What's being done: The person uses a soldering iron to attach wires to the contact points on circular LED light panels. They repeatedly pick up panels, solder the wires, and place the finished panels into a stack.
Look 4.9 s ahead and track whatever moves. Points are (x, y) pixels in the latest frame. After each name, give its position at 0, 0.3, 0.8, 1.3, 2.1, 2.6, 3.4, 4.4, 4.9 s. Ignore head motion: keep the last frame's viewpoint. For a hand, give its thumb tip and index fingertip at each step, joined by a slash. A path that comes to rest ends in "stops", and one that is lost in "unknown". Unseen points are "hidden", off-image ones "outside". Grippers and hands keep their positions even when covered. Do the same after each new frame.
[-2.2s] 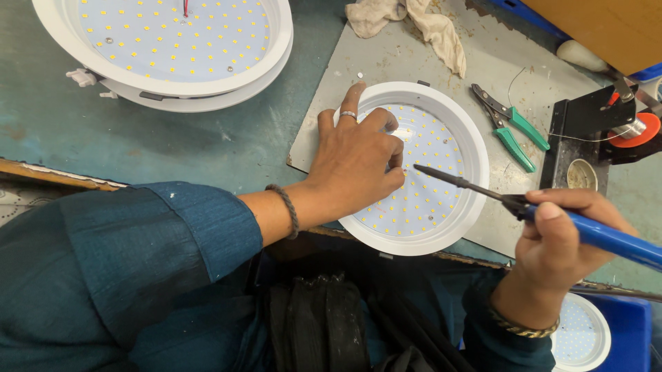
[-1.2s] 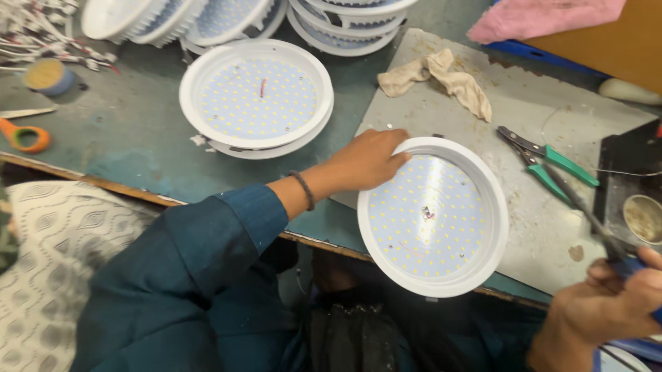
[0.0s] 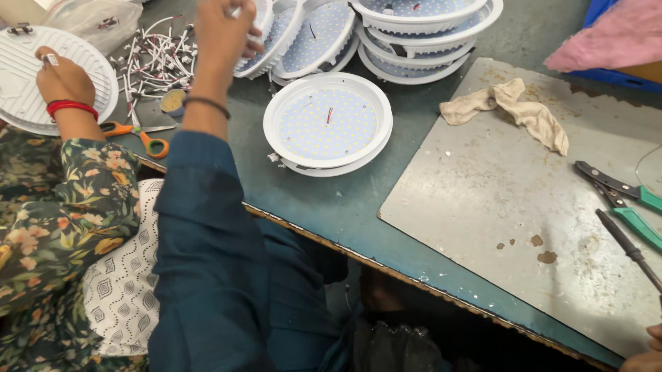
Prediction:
blue soldering iron: (641, 263) (653, 293) (648, 266) (643, 241) (599, 283) (603, 280) (607, 275) (607, 275) (599, 270)
round white LED panel: (259, 29) (259, 29) (232, 56) (216, 37) (499, 246) stops
left hand: (249, 8)/(251, 17) (289, 69)/(287, 62) (256, 80)/(236, 69) (238, 55)/(225, 47) (442, 304)/(434, 286) (485, 253)/(489, 252) (493, 245)/(490, 246) (489, 241)/(492, 241) (488, 263)/(480, 261)

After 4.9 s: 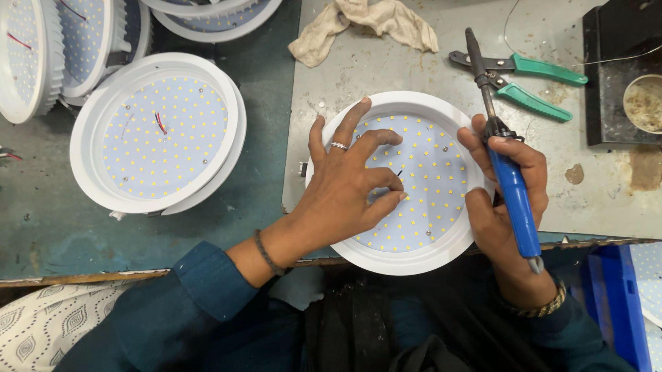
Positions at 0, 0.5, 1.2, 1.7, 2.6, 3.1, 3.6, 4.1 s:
blue soldering iron: (504, 163) (507, 164) (615, 193) (569, 196) (576, 198) (556, 199) (571, 195) (578, 196)
left hand: (399, 201)/(391, 201) (391, 194)/(381, 196) (384, 190)/(377, 190) (380, 186)/(381, 181) (380, 187)/(381, 185) (379, 186)/(378, 186) stops
right hand: (478, 190)/(493, 144) (481, 188)/(493, 147) (633, 220)/(632, 167) (577, 191)/(560, 189) (588, 182)/(589, 182) (559, 181)/(552, 190) (576, 177)/(573, 188) (590, 181)/(582, 188)

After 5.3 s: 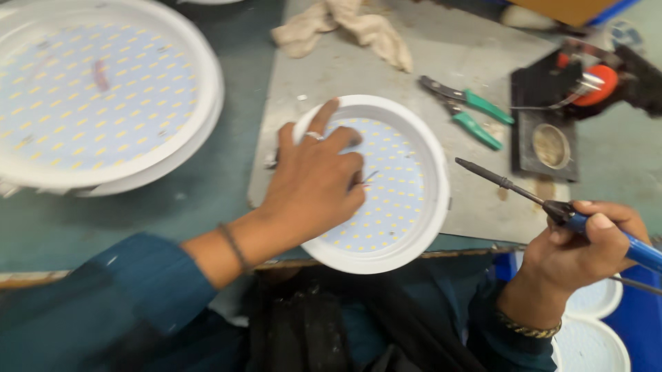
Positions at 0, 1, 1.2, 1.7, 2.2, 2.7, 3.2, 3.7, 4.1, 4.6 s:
blue soldering iron: (582, 226) (600, 219) (603, 226) (574, 217) (427, 195) (438, 193) (424, 211) (432, 215) (507, 215) (497, 208)
round white LED panel: (365, 184) (364, 188) (370, 188) (389, 187) (350, 174) (360, 186) (349, 186) (354, 188) (355, 186) (349, 185)
left hand: (356, 188)/(349, 187) (359, 191)/(349, 190) (383, 219)/(369, 193) (313, 217)/(323, 200) (330, 196)/(351, 177) (352, 200)/(353, 196) (348, 191)/(351, 182) (343, 195)/(336, 195) (342, 195)/(337, 193) (339, 190)/(332, 193)
right hand: (604, 224)/(585, 220) (597, 201)/(582, 198) (612, 209)/(594, 208) (598, 229)/(581, 203) (410, 214)/(419, 184) (415, 222)/(434, 187) (405, 228)/(415, 211) (408, 231)/(427, 208) (503, 235)/(519, 202) (508, 208)/(496, 204)

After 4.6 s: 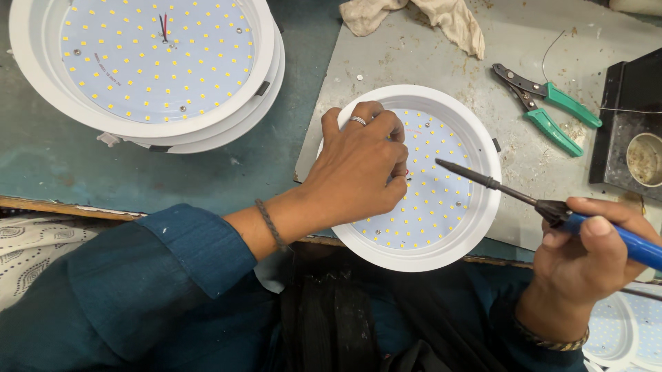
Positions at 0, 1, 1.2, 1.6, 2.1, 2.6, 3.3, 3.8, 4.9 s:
blue soldering iron: (581, 225) (569, 213) (564, 209) (559, 212) (548, 208) (564, 207) (563, 201) (541, 138) (516, 160)
round white LED panel: (409, 178) (406, 178) (406, 178) (406, 178) (404, 177) (406, 177) (409, 184) outside hidden
stack of round white LED panels: (151, 54) (151, 54) (151, 54) (151, 54) (151, 54) (151, 54) (151, 54) (151, 54) outside
left hand: (397, 182)/(389, 184) (394, 182)/(387, 184) (395, 182)/(389, 183) (395, 183)/(389, 183) (392, 181)/(388, 184) (395, 181)/(388, 183) (386, 115)/(381, 71) outside outside
right hand: (597, 227)/(581, 221) (579, 204)/(565, 207) (579, 202)/(562, 203) (569, 201)/(552, 203) (559, 194)/(540, 200) (578, 202)/(563, 203) (577, 228)/(560, 211) (554, 208)/(531, 202) (533, 212)/(514, 203)

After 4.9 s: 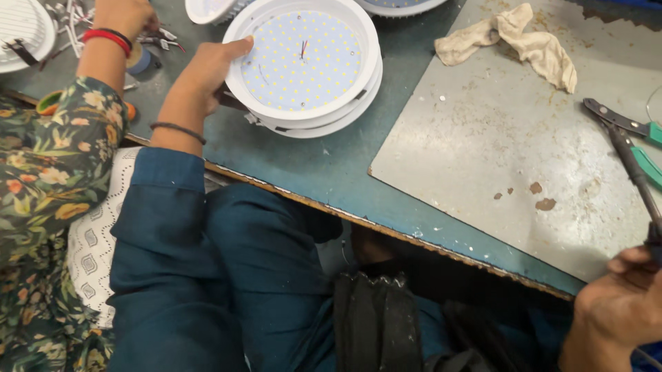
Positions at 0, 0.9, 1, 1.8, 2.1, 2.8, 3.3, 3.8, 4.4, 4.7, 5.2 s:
blue soldering iron: (650, 212) (648, 242) (642, 238) outside (651, 287) (630, 274) (625, 285) outside outside outside (660, 261)
stack of round white LED panels: (303, 60) (341, 125) (346, 133) (521, 200) (540, 198) (529, 195) (537, 207) (558, 214) (550, 210) (551, 208) (536, 201)
right hand: outside/(642, 261) outside/(661, 228) (652, 241)/(646, 220) (653, 309)/outside (572, 288)/outside (556, 264)/(637, 263) (549, 276)/(631, 278) (624, 250)/outside (583, 288)/outside (634, 245)/outside (580, 269)/(661, 251)

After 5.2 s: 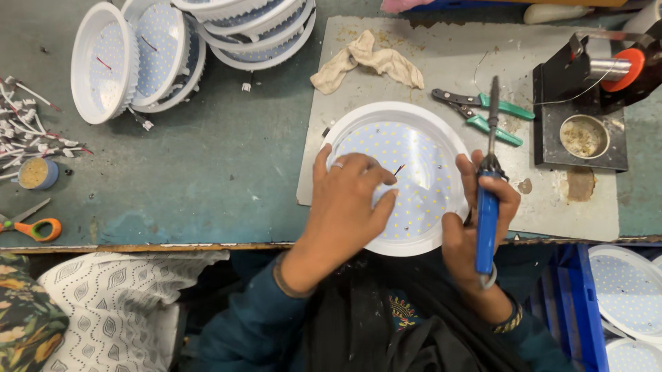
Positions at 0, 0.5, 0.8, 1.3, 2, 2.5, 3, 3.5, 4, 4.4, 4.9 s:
blue soldering iron: (488, 189) (491, 196) (489, 199) (493, 194) (494, 196) (496, 195) (496, 191) (500, 191) (496, 188) (499, 190) (597, 193)
stack of round white LED panels: (394, 178) (402, 172) (405, 173) (407, 171) (406, 171) (405, 170) (401, 169) stops
left hand: (389, 187)/(388, 173) (399, 170)/(395, 168) (399, 169)/(393, 169) (403, 169)/(408, 164) (411, 184)/(407, 182) (400, 176)/(399, 173) (403, 177)/(400, 172) (395, 176)/(392, 172) stops
right hand: (452, 215)/(480, 183) (452, 219)/(485, 191) (452, 221)/(484, 193) (455, 215)/(487, 184) (452, 214)/(485, 192) (455, 215)/(485, 193) (456, 214)/(486, 189) (453, 210)/(490, 185) (453, 209)/(486, 180) (458, 209)/(493, 181) (610, 219)/(642, 177)

